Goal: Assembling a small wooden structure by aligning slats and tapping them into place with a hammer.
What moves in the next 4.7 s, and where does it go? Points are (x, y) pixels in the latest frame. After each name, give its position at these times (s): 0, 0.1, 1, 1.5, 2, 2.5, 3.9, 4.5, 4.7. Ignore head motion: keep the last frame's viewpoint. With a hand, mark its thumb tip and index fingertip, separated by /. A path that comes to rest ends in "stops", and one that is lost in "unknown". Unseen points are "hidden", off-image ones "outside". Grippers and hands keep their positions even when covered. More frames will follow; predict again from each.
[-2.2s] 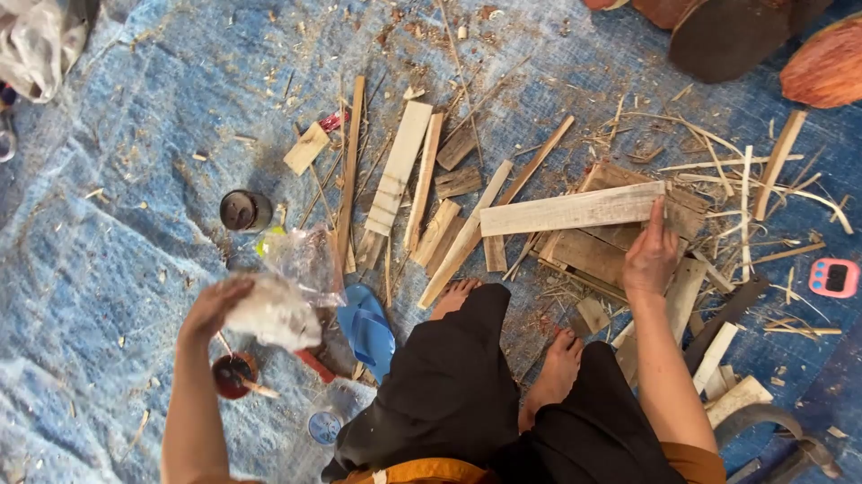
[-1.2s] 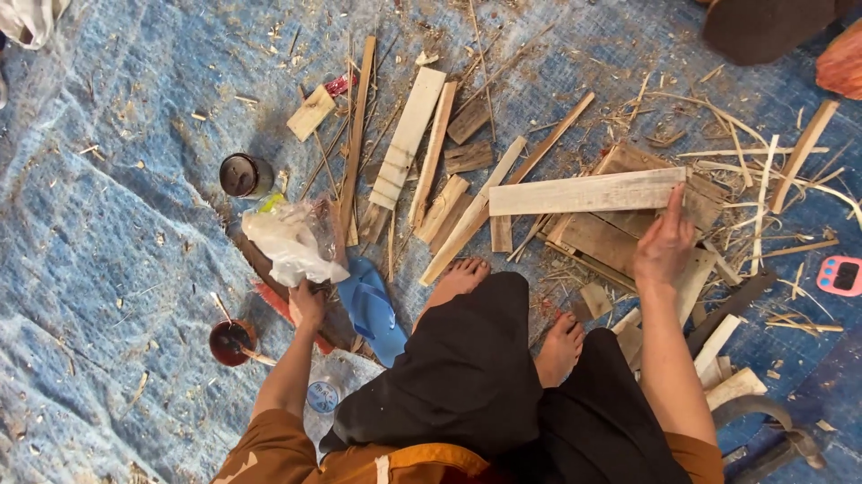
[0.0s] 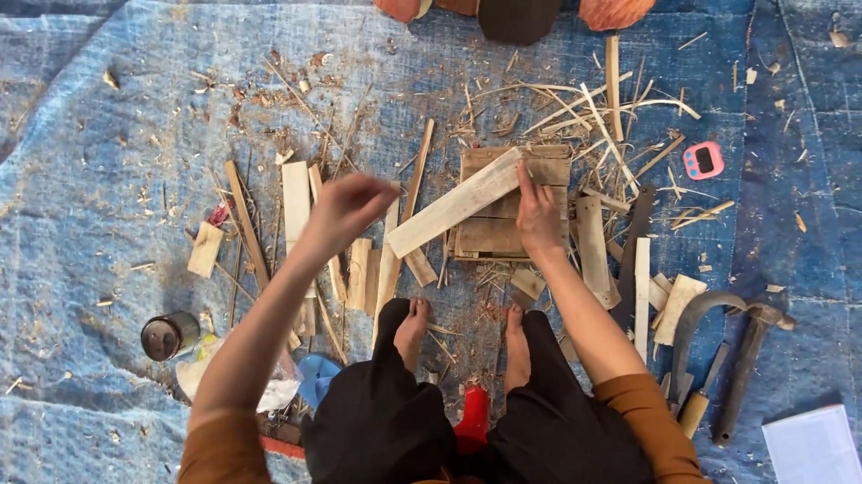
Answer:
long tapered pale wooden slat: (455, 203) (454, 205) (466, 201) (452, 213) (449, 211) (446, 215) (434, 207) (434, 200) (434, 211)
small metal nail: hidden hidden (500, 154) (513, 172) (512, 169) (507, 167) (500, 164) (504, 163) (507, 166)
left hand: (392, 200)/(395, 195) (446, 164)/(453, 154) (496, 154)/(492, 136) (512, 175)/(513, 169) stops

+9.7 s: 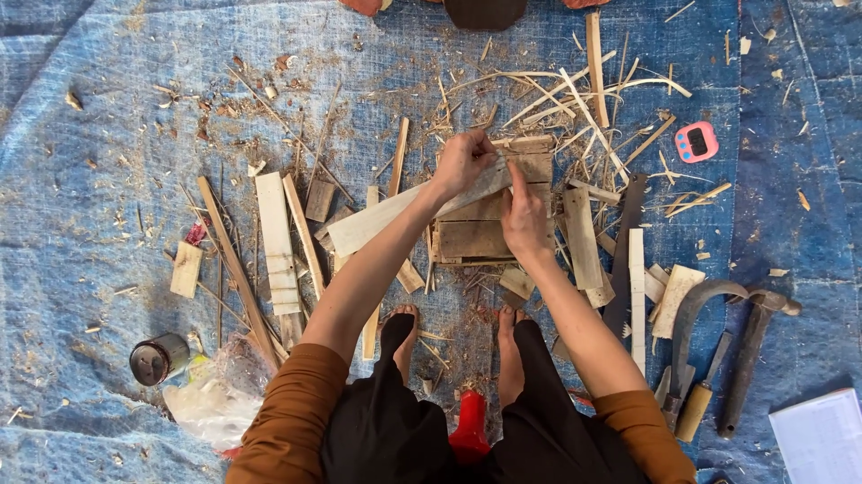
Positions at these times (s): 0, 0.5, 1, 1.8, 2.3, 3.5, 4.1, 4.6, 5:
left hand: (495, 160)/(496, 153) (495, 159)/(496, 151) (498, 162)/(497, 154) (497, 176)/(498, 167) stops

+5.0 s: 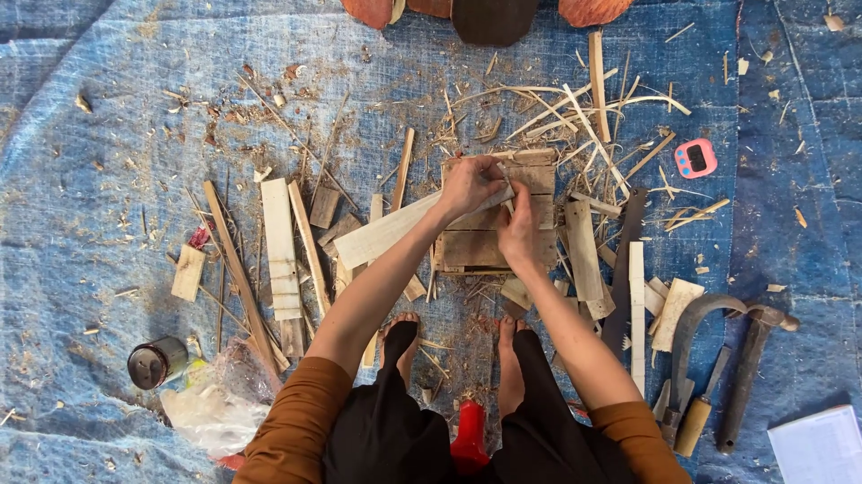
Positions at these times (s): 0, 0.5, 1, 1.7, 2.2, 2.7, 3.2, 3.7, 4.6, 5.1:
left hand: (502, 187)/(502, 180) (500, 188)/(500, 182) (501, 190)/(502, 182) (503, 188)/(503, 181) (497, 186)/(498, 178) (502, 187)/(500, 180) (495, 187)/(495, 180) (501, 189)/(503, 180) (485, 182)/(484, 173) (483, 184)/(484, 174)
right hand: (505, 204)/(507, 176) (505, 206)/(507, 187) (504, 208)/(507, 191) (528, 225)/(541, 199) (606, 318)/(611, 302) (623, 343)/(651, 332) (608, 353)/(639, 348) (530, 274)/(553, 253) (506, 233)/(502, 206) (498, 235)/(498, 211)

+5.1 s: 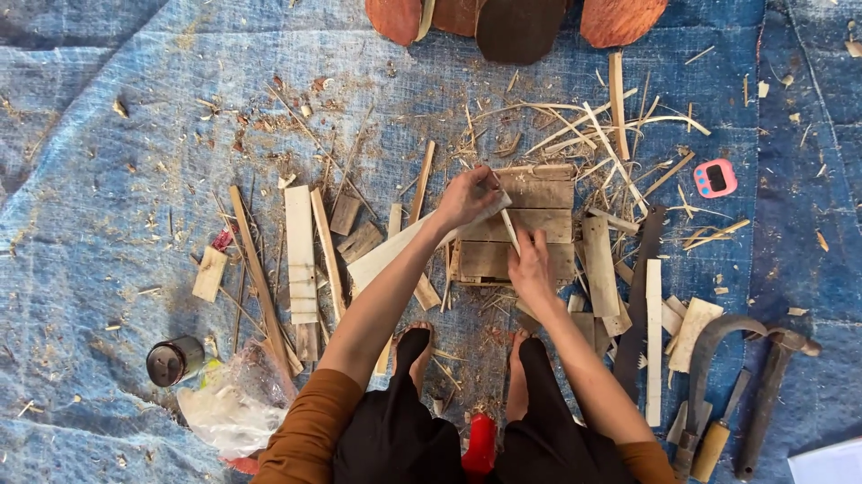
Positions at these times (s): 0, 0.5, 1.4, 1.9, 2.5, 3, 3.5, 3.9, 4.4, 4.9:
short pale wooden slat: (515, 238) (518, 241) (513, 232) (517, 230) (523, 233) (521, 232) (520, 233) (521, 234) (541, 246) (541, 246)
left hand: (496, 198)/(498, 188) (497, 195)/(497, 186) (496, 197)/(494, 188) (493, 201)/(494, 190) (501, 202)/(497, 180) (503, 199)/(501, 175) (503, 200)/(501, 176) (503, 199)/(501, 177) (502, 201)/(501, 179) (507, 211)/(504, 190)
right hand: (510, 248)/(510, 225) (861, 307)/(849, 288) (516, 243)/(514, 224) (520, 241)/(517, 220) (526, 241)/(521, 219) (522, 240)/(520, 219) (519, 242)/(518, 219) (518, 244)/(523, 221) (578, 293)/(591, 273) (694, 416)/(709, 408)

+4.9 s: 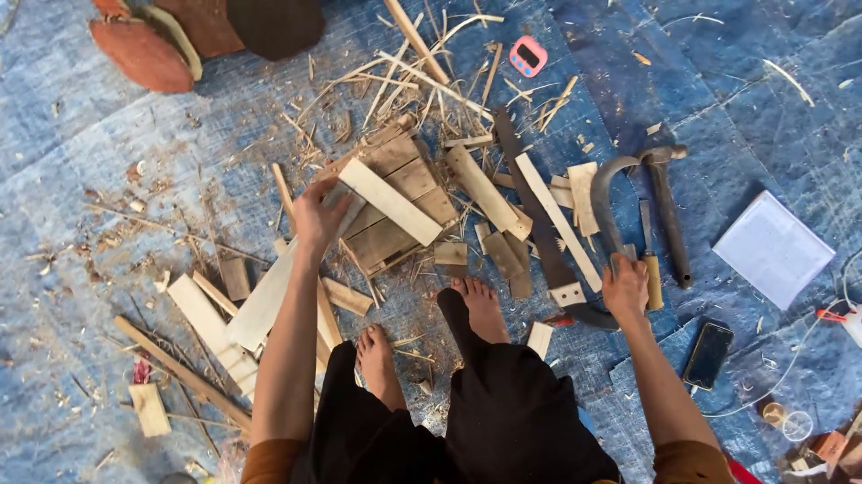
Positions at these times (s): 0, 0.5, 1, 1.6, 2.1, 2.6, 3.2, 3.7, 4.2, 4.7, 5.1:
long tapered pale wooden slat: (294, 272) (319, 280) (305, 310) (316, 258) (324, 244) (303, 226) (304, 230) (324, 253) (311, 241) (315, 238) (321, 238)
short pale wooden slat: (391, 202) (391, 202) (391, 202) (391, 202) (391, 202) (391, 202) (391, 202) (391, 202) (391, 202) (371, 205) (363, 213)
left hand: (346, 196)/(332, 179) (363, 212)/(348, 191) (363, 225)/(343, 198) (319, 219)/(308, 199) (324, 228)/(288, 191) (283, 257)/(281, 208) (292, 260)/(285, 217) (334, 273)/(327, 270) (322, 241)/(314, 242) (324, 240)/(313, 244) (330, 245)/(319, 242)
right hand: (606, 268)/(613, 254) (550, 254)/(546, 237) (335, 226)/(332, 216) (323, 206)/(338, 214) (345, 193)/(347, 207) (393, 153)/(381, 159) (397, 160)/(394, 166) (371, 167)/(371, 173) (408, 178)/(404, 175) (385, 209)/(395, 193) (387, 207)/(391, 202)

